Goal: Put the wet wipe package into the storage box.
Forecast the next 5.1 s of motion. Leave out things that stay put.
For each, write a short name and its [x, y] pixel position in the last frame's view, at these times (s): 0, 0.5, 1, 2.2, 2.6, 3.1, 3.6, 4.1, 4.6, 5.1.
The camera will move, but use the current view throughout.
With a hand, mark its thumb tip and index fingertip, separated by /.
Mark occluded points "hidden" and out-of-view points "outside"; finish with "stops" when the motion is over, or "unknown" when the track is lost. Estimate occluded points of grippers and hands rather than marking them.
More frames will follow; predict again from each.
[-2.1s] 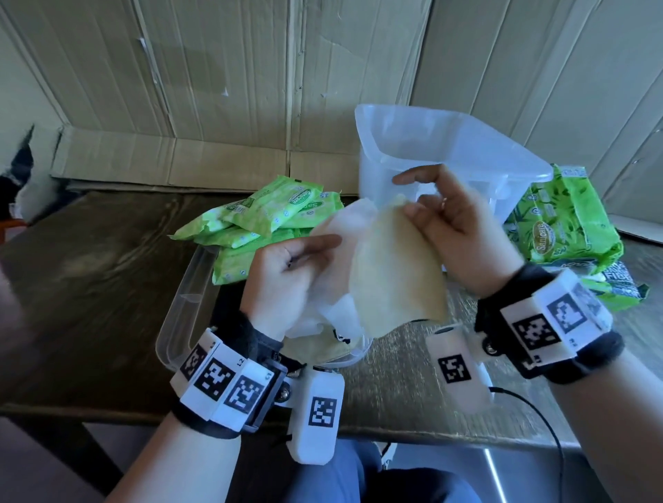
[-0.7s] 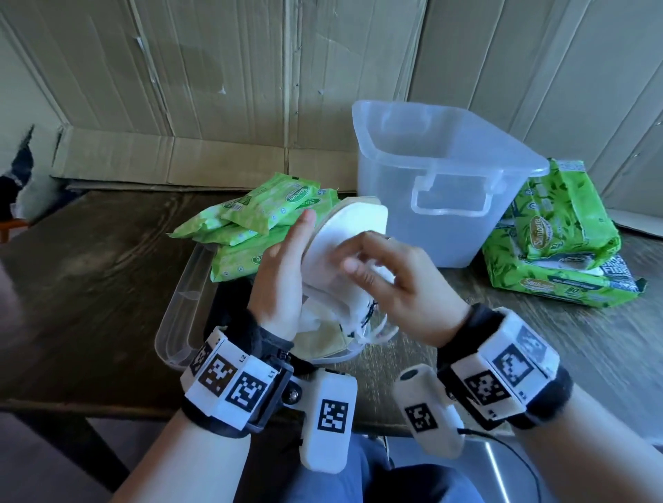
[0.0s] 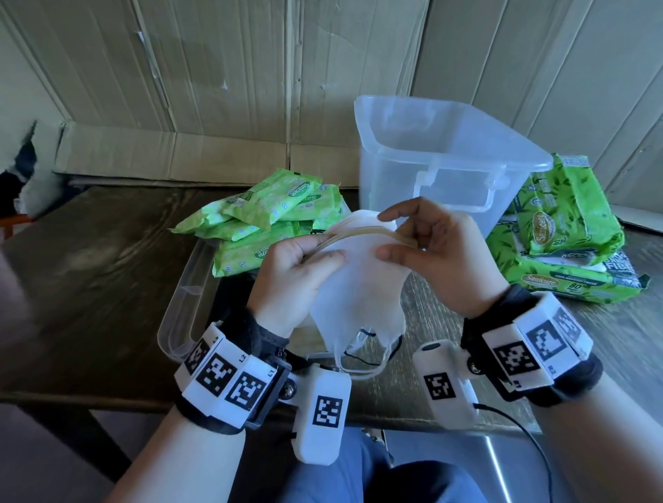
stack of face masks: [357, 280] [360, 280] [361, 280] [361, 249] [362, 255] [237, 237] [189, 241] [286, 250] [370, 258] [345, 255]
beige face mask: hidden hidden hidden [324, 326] [324, 326] [324, 326] [300, 319] [367, 216] [346, 223] [341, 247]
left hand: [356, 257]/[364, 249] [353, 269]/[358, 229] [352, 263]/[363, 233] [313, 219]/[297, 208] [338, 257]/[310, 197] [229, 235]/[229, 209] [185, 238]/[181, 214] [289, 234]/[301, 229] [368, 252]/[357, 272] [345, 233]/[342, 238]
right hand: [370, 252]/[377, 224] [370, 240]/[377, 231] [371, 237]/[390, 233] [375, 225]/[392, 199] [375, 234]/[398, 181] [327, 287]/[313, 256] [302, 322]/[298, 309] [361, 197]/[374, 213] [382, 249]/[385, 204] [458, 216]/[468, 206]

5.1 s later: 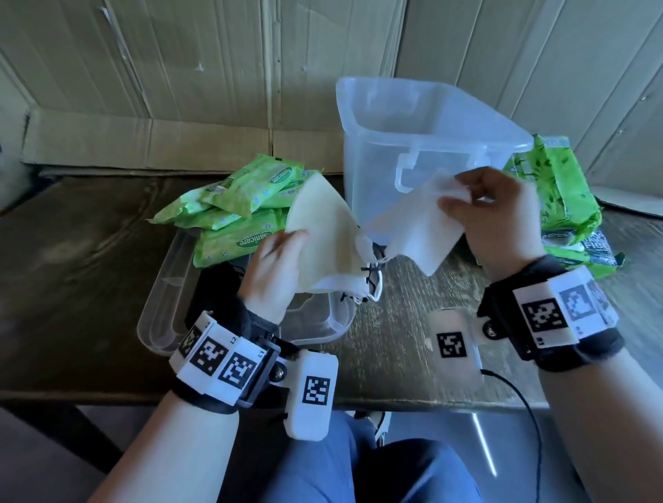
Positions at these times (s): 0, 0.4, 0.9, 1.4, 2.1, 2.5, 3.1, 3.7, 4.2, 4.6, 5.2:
stack of face masks: [326, 241] [345, 253] [327, 238] [346, 255] [351, 228] [332, 245] [348, 255] [342, 256] [346, 252] [342, 254] [329, 252]
beige face mask: [323, 233] [332, 248] [311, 211] [334, 203] [337, 231] [339, 247] [357, 260] [353, 268] [355, 257] [349, 258] [332, 251]
left hand: [325, 219]/[323, 224] [348, 224]/[354, 251] [306, 214]/[314, 223] [332, 234]/[337, 254] [298, 216]/[335, 232] [327, 230]/[339, 241] [330, 248]/[341, 241] [328, 248]/[334, 225] [338, 248]/[341, 225] [329, 245]/[326, 200] [312, 250]/[308, 174]
right hand: [439, 199]/[448, 189] [338, 238]/[345, 204] [337, 292]/[319, 257] [343, 235]/[346, 151] [400, 169]/[419, 169] [340, 239]/[325, 252] [361, 236]/[369, 216] [354, 233]/[360, 221] [354, 228]/[373, 176] [359, 232]/[384, 219] [325, 237]/[336, 177]

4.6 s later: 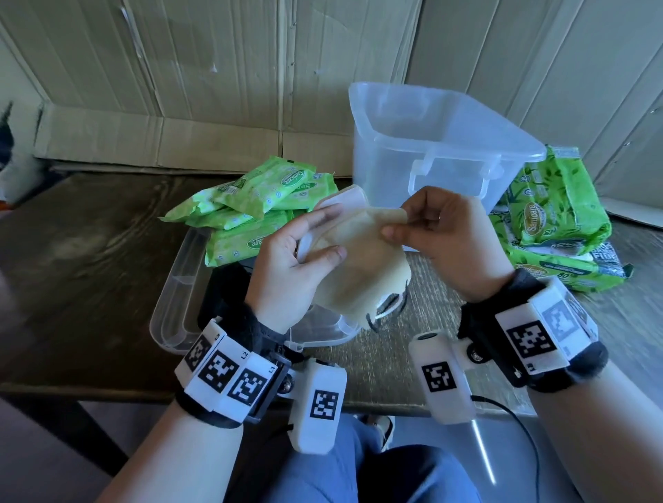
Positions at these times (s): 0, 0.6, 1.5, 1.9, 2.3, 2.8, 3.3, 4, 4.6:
stack of face masks: [357, 257] [344, 255] [137, 229] [170, 230] [253, 247] [225, 246] [244, 235] [365, 279] [407, 288]
beige face mask: [363, 261] [344, 255] [137, 229] [170, 230] hidden hidden hidden hidden hidden
black face mask: [226, 290] [226, 290] [199, 299] [265, 208] [242, 233] [213, 235] [231, 220] [376, 268] [426, 287]
cream face mask with black loops: hidden hidden hidden [302, 284] [302, 284] [312, 293] [316, 267] [434, 183] [452, 262]
left hand: [345, 248]/[344, 204] [327, 253]/[328, 177] [140, 224]/[129, 192] [173, 222]/[168, 193] [255, 242]/[256, 237] [202, 230]/[214, 233] [214, 215]/[225, 225] [354, 252]/[365, 220] [385, 252]/[425, 262]
right hand: [374, 236]/[401, 225] [340, 240]/[351, 181] [224, 308]/[219, 294] [279, 191]/[269, 168] [276, 197]/[271, 195] [306, 296]/[284, 259] [333, 238]/[331, 226] [455, 165]/[453, 170] [442, 273]/[431, 250]

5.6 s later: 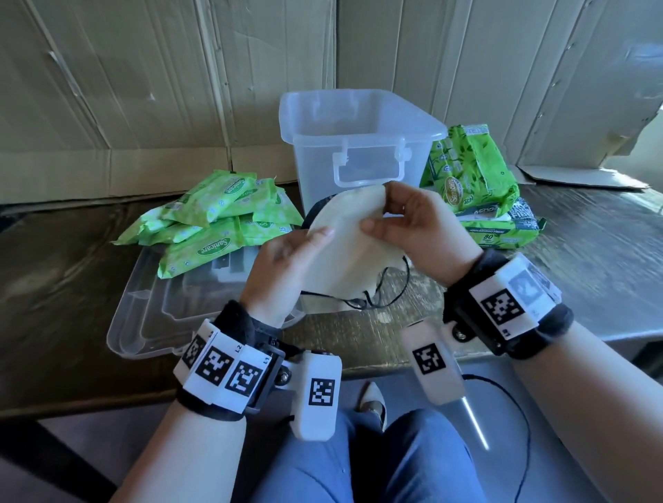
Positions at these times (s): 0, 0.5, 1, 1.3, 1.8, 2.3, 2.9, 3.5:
stack of face masks: [347, 249] [334, 253] [343, 253] [342, 254] [350, 256] [350, 258] [339, 236] [334, 228]
black face mask: [314, 216] [315, 247] [330, 204] [314, 212] [337, 203] [331, 205] hidden hidden
cream face mask with black loops: [350, 244] [367, 249] [346, 256] [345, 252] [350, 254] [349, 254] [339, 227] [331, 221]
left hand: [343, 226]/[341, 248] [331, 227]/[339, 233] [337, 251]/[340, 235] [342, 248]/[318, 176] [344, 250]/[347, 238] [335, 238]/[340, 176] [315, 220]/[276, 192] [321, 227]/[324, 204]
right hand: [358, 226]/[359, 215] [378, 223]/[379, 193] [344, 219]/[350, 200] [343, 230]/[364, 214] [346, 240]/[347, 191] [340, 214]/[345, 215] [353, 199]/[362, 167] [343, 225]/[326, 194]

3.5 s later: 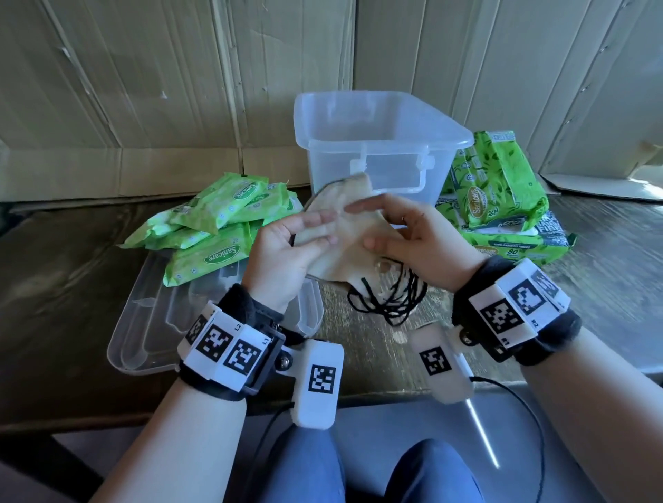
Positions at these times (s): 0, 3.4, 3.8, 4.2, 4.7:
stack of face masks: [347, 236] [351, 168] [325, 112] [192, 133] [177, 154]
cream face mask with black loops: [345, 230] [348, 154] [321, 88] [186, 108] [172, 132]
small clear plastic tray: hidden [353, 181] [341, 127] [201, 147] [192, 170]

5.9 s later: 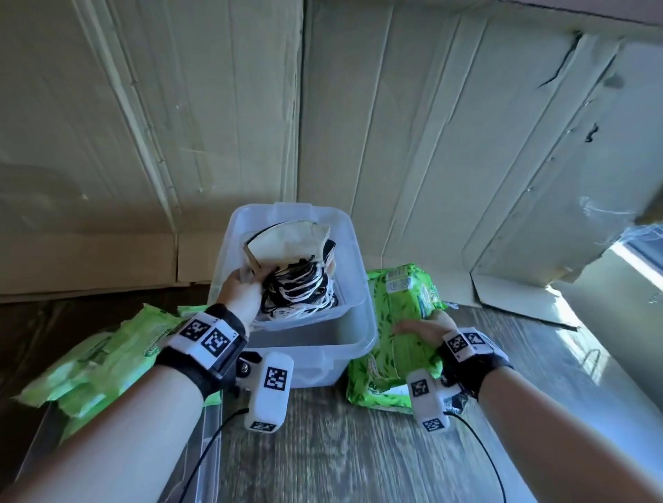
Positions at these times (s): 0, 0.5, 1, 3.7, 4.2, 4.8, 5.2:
stack of face masks: [292, 264] [289, 272] [283, 269] [235, 217] [235, 228] [252, 231] [295, 243]
cream face mask with black loops: [288, 243] [283, 250] [277, 246] [226, 195] [224, 207] [243, 211] [287, 221]
small clear plastic tray: [308, 282] [304, 289] [300, 284] [258, 231] [258, 241] [272, 243] [312, 254]
large green wet wipe package: [402, 322] [411, 338] [409, 338] [284, 298] [289, 295] [295, 312] [295, 312]
left hand: [270, 259]/[267, 265] [268, 272]/[263, 275] [270, 262]/[267, 272] [197, 203]/[198, 226] [188, 218]/[188, 237] [213, 219]/[214, 236] [268, 236]/[267, 250]
right hand: [388, 331]/[418, 328] [403, 366]/[413, 342] [409, 367]/[405, 309] [346, 274]/[355, 233] [269, 318]/[262, 291] [314, 259]/[310, 253] [407, 308]/[387, 262]

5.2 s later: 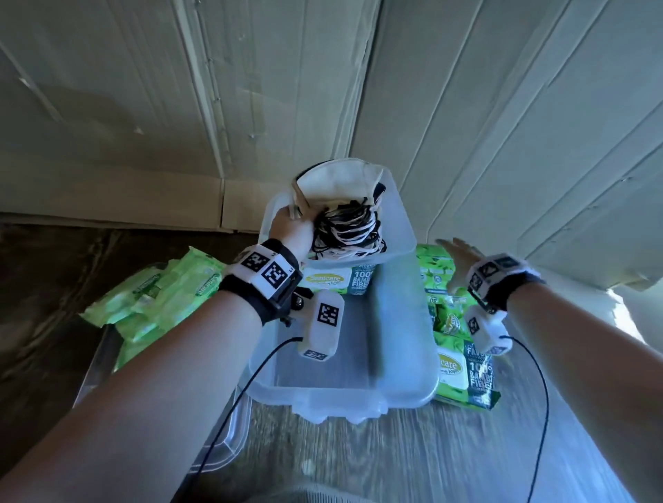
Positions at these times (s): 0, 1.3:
stack of face masks: [342, 205] [362, 215]
cream face mask with black loops: [337, 181] [358, 191]
small clear plastic tray: [357, 220] [379, 231]
large green wet wipe package: [440, 275] [487, 316]
left hand: [322, 198]/[318, 213] [355, 205]/[336, 221]
right hand: [451, 292]/[437, 240] [442, 289]/[460, 296]

